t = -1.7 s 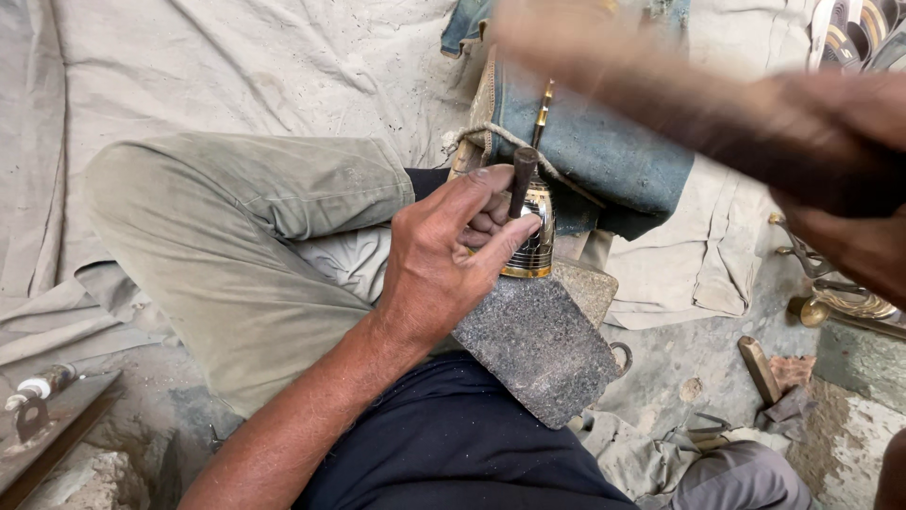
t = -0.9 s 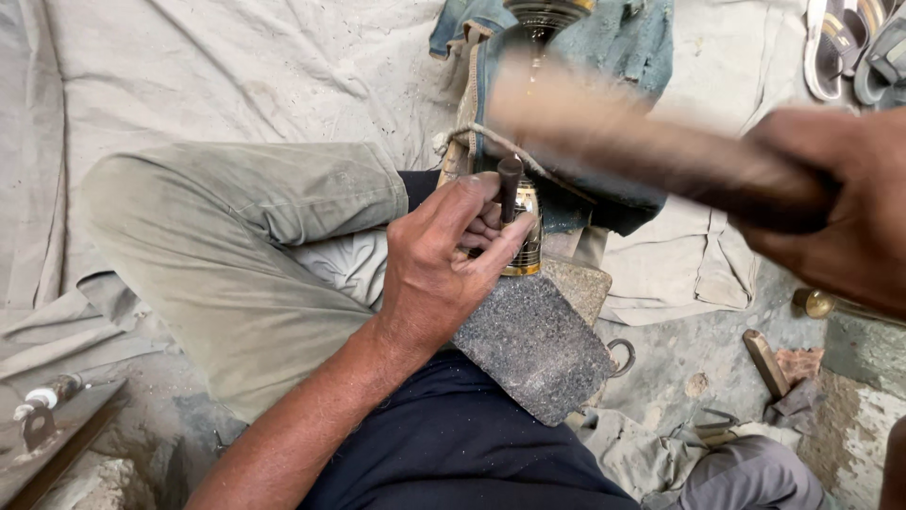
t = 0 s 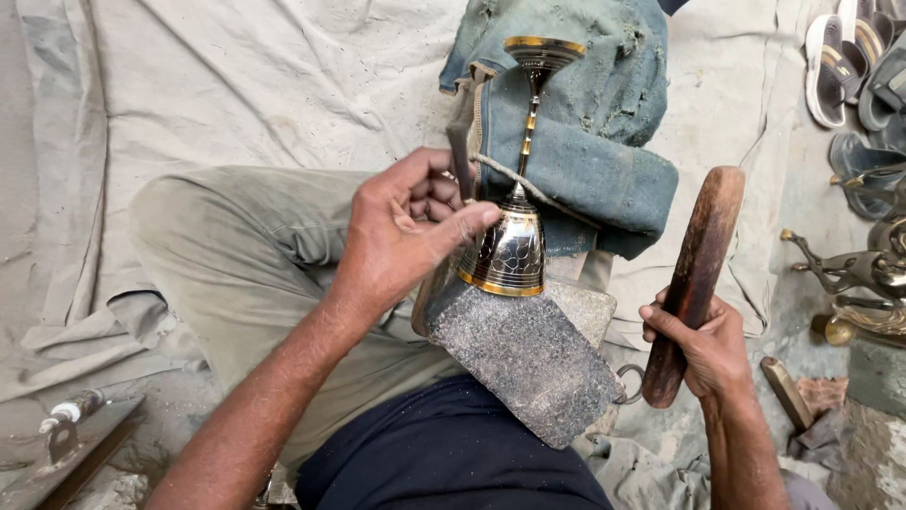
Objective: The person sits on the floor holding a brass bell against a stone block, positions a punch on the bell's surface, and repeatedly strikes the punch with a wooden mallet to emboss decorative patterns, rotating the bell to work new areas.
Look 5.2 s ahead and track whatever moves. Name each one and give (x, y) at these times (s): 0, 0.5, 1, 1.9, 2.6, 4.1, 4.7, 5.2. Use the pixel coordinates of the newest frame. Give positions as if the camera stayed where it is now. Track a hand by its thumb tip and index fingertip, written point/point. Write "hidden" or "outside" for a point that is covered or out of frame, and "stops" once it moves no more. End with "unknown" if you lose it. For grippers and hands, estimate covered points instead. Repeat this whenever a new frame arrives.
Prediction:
engraved brass goblet-shaped bell: (517, 213) (517, 208) (515, 204) (511, 224) (497, 227) (506, 240) (496, 258) (485, 263)
dark metal punch: (462, 163) (510, 173) (515, 155) (530, 156) (555, 169) (556, 163) (587, 221) (572, 246)
wooden stick mallet: (692, 286) (720, 264) (760, 245) (749, 181) (820, 123) (747, 127) (771, 269) (835, 341)
left hand: (486, 208)/(476, 175) (512, 217)/(510, 175) (519, 204)/(519, 156) (528, 207)/(532, 151) (532, 216)/(563, 152) (546, 210)/(552, 156) (552, 247)/(590, 203) (533, 259)/(564, 238)
right hand: (646, 312)/(659, 301) (663, 304)/(673, 289) (697, 297)/(698, 279) (668, 285)/(699, 231) (730, 237)/(755, 183) (730, 233)/(745, 191) (693, 305)/(709, 293) (711, 298)/(721, 298)

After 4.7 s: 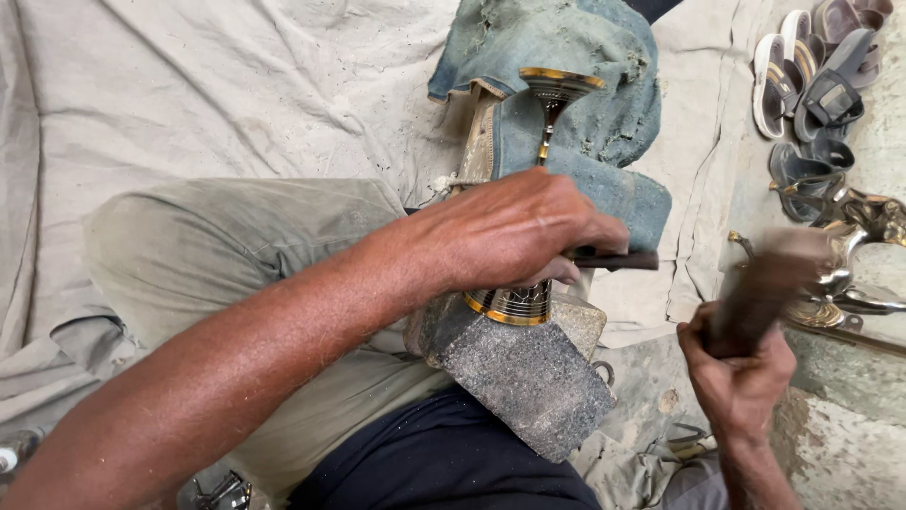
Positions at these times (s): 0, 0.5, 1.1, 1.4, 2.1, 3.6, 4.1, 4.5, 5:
engraved brass goblet-shaped bell: (521, 295) (512, 302) (525, 242) (529, 246) (528, 241) (543, 297) (534, 306) (529, 311) (528, 302)
dark metal punch: (616, 261) (605, 289) (501, 209) (497, 207) (481, 214) (608, 236) (621, 277) (621, 290) (625, 263)
wooden stick mallet: (762, 295) (827, 368) (832, 233) (710, 110) (771, 87) (791, 227) (784, 320) (756, 364) (727, 331)
left hand: (579, 285)/(619, 243) (563, 299)/(597, 280) (522, 250)/(503, 226) (522, 250)/(507, 215) (519, 238)/(495, 232) (586, 276)/(604, 228) (584, 303)/(621, 264) (583, 310)/(618, 286) (586, 298)/(636, 254)
right hand: (689, 325)/(705, 315) (710, 323)/(721, 324) (726, 283)/(753, 255) (773, 187)/(790, 137) (707, 140)/(706, 59) (712, 304)/(733, 289) (689, 332)/(704, 328) (666, 329)/(703, 326) (645, 349)/(659, 347)

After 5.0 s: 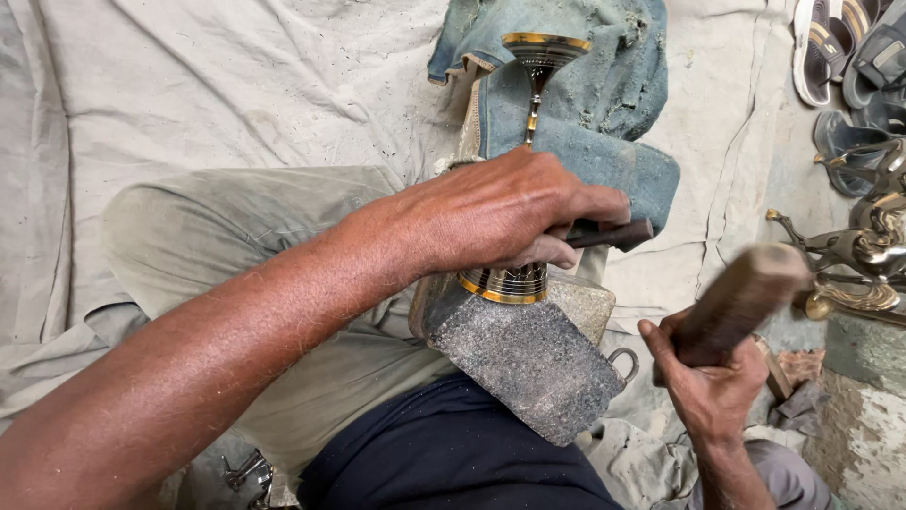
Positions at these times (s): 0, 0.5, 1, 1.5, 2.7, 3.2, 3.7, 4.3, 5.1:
engraved brass goblet-shaped bell: (510, 278) (518, 287) (523, 281) (524, 284) (525, 219) (526, 219) (505, 241) (513, 225) (508, 157)
dark metal punch: (609, 235) (611, 272) (601, 232) (596, 232) (465, 225) (488, 173) (508, 171) (462, 207) (572, 275)
wooden stick mallet: (736, 309) (716, 333) (690, 270) (752, 251) (639, 300) (753, 250) (676, 248) (655, 279) (702, 345)
left hand: (569, 272)/(620, 225) (568, 284)/(628, 258) (572, 261)/(609, 216) (568, 266)/(597, 215) (473, 254)/(472, 215) (503, 222)/(498, 181) (509, 226)/(505, 179) (472, 245)/(466, 196) (530, 299)/(581, 258)
right hand: (648, 329)/(664, 327) (662, 327)/(686, 328) (672, 321)/(694, 315) (693, 306)/(718, 293) (604, 365)/(604, 305) (670, 331)/(689, 261) (611, 324)/(622, 264) (582, 353)/(585, 292) (634, 395)/(669, 375)

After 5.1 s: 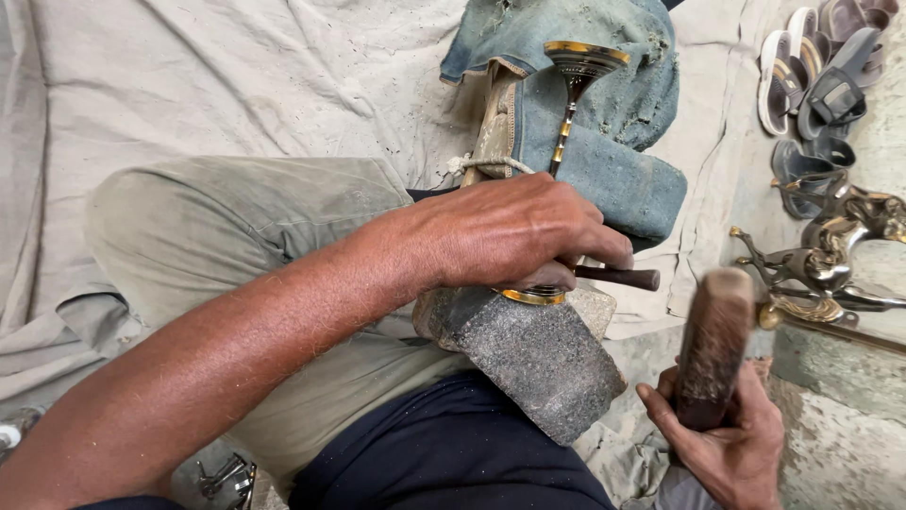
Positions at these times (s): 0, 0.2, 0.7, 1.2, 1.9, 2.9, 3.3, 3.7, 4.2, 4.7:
engraved brass goblet-shaped bell: (558, 159) (552, 156) (551, 157) (540, 230) (574, 227) (578, 230) (568, 228) (584, 238) (623, 240) (594, 223)
dark metal punch: (616, 276) (611, 277) (604, 298) (524, 136) (526, 230) (517, 251) (497, 260) (472, 306) (603, 279) (551, 217)
wooden stick mallet: (713, 347) (705, 355) (693, 363) (730, 342) (611, 291) (618, 309) (632, 308) (646, 324) (625, 289) (622, 289)
left hand: (571, 298)/(626, 259) (566, 301)/(619, 269) (577, 281)/(591, 290) (512, 185)/(517, 162) (597, 307)/(529, 205) (582, 305)/(529, 237) (559, 305)/(516, 245) (516, 312)/(511, 278) (579, 301)/(611, 270) (576, 250)/(564, 222)
right hand: (648, 394)/(682, 375) (646, 396)/(686, 367) (656, 388)/(698, 369) (657, 352)/(681, 336) (576, 312)/(575, 303) (599, 308)/(588, 307) (621, 303)/(603, 305) (635, 325)/(616, 327) (615, 301)/(592, 302) (613, 293)/(596, 284)

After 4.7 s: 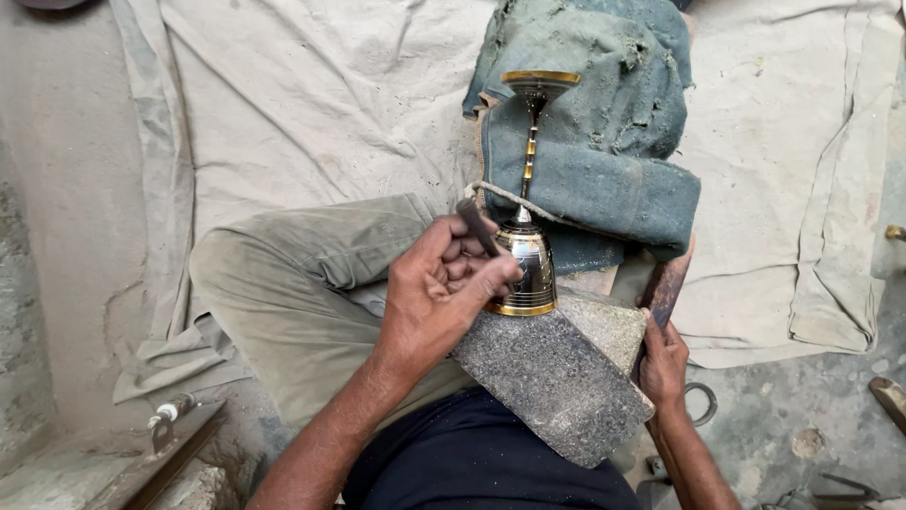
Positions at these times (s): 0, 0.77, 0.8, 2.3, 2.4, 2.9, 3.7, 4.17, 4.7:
engraved brass goblet-shaped bell: (524, 234) (534, 238) (534, 238) (539, 278) (539, 271) (545, 252) (541, 191) (537, 183) (530, 238)
dark metal punch: (480, 231) (512, 231) (514, 231) (496, 261) (497, 256) (529, 227) (593, 232) (619, 267) (522, 200)
wooden stick mallet: (662, 305) (740, 147) (728, 144) (522, 218) (531, 214) (639, 131) (708, 234) (710, 312) (705, 314)
left hand: (503, 260)/(498, 235) (532, 269)/(511, 222) (532, 269)/(511, 221) (522, 264)/(493, 255) (527, 262)/(496, 258) (547, 261)/(526, 225) (579, 273)/(588, 229) (585, 297)/(609, 258) (536, 254)/(536, 212)
right hand: (649, 309)/(635, 300) (746, 241)/(771, 164) (745, 230)/(771, 155) (683, 228)/(622, 155) (688, 227)/(631, 152) (729, 212)/(715, 141) (724, 303)/(739, 250) (678, 339)/(699, 323) (659, 352)/(678, 309)

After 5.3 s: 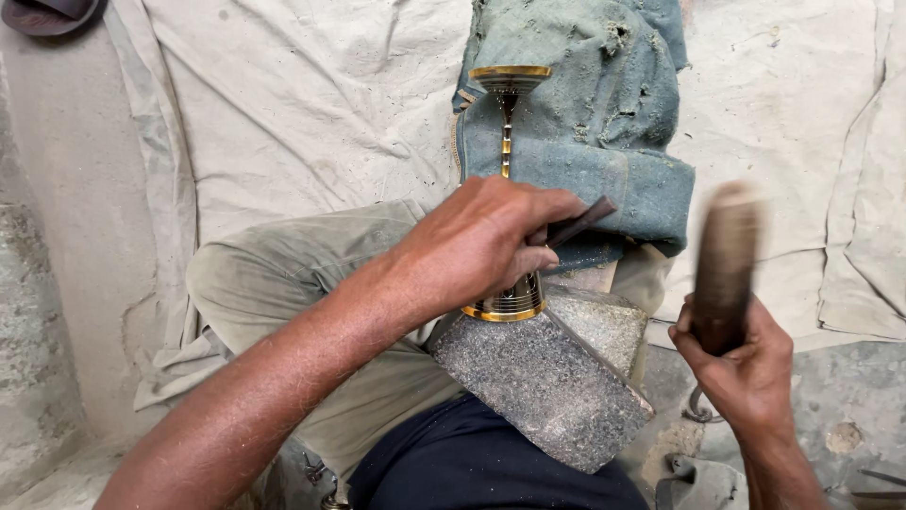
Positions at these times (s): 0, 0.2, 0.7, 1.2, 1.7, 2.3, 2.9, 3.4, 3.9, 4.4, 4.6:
engraved brass goblet-shaped bell: (507, 167) (507, 166) (503, 171) (507, 274) (503, 243) (516, 282) (505, 183) (504, 178) (509, 241) (505, 250) (503, 250)
dark metal punch: (580, 222) (588, 231) (578, 241) (507, 213) (459, 228) (519, 213) (577, 226) (598, 274) (474, 205) (471, 217) (465, 236)
wooden stick mallet: (723, 269) (737, 270) (687, 241) (649, 161) (532, 112) (630, 86) (711, 217) (752, 317) (770, 206) (558, 154) (520, 182)
left hand: (560, 269)/(585, 209) (556, 273)/(585, 220) (550, 274)/(577, 226) (517, 252)/(506, 209) (502, 247)/(471, 247) (532, 252)/(513, 209) (553, 268)/(565, 224) (559, 286)/(590, 262) (504, 240)/(484, 216) (505, 244)/(480, 225) (498, 249)/(469, 245)
right hand: (678, 333)/(691, 310) (669, 319)/(688, 297) (688, 302)/(692, 273) (711, 232)/(716, 191) (674, 154)/(656, 92) (705, 174)/(705, 138) (697, 293)/(710, 265) (673, 326)/(691, 321) (696, 283)/(716, 257) (713, 174)/(657, 83) (666, 168)/(617, 98)

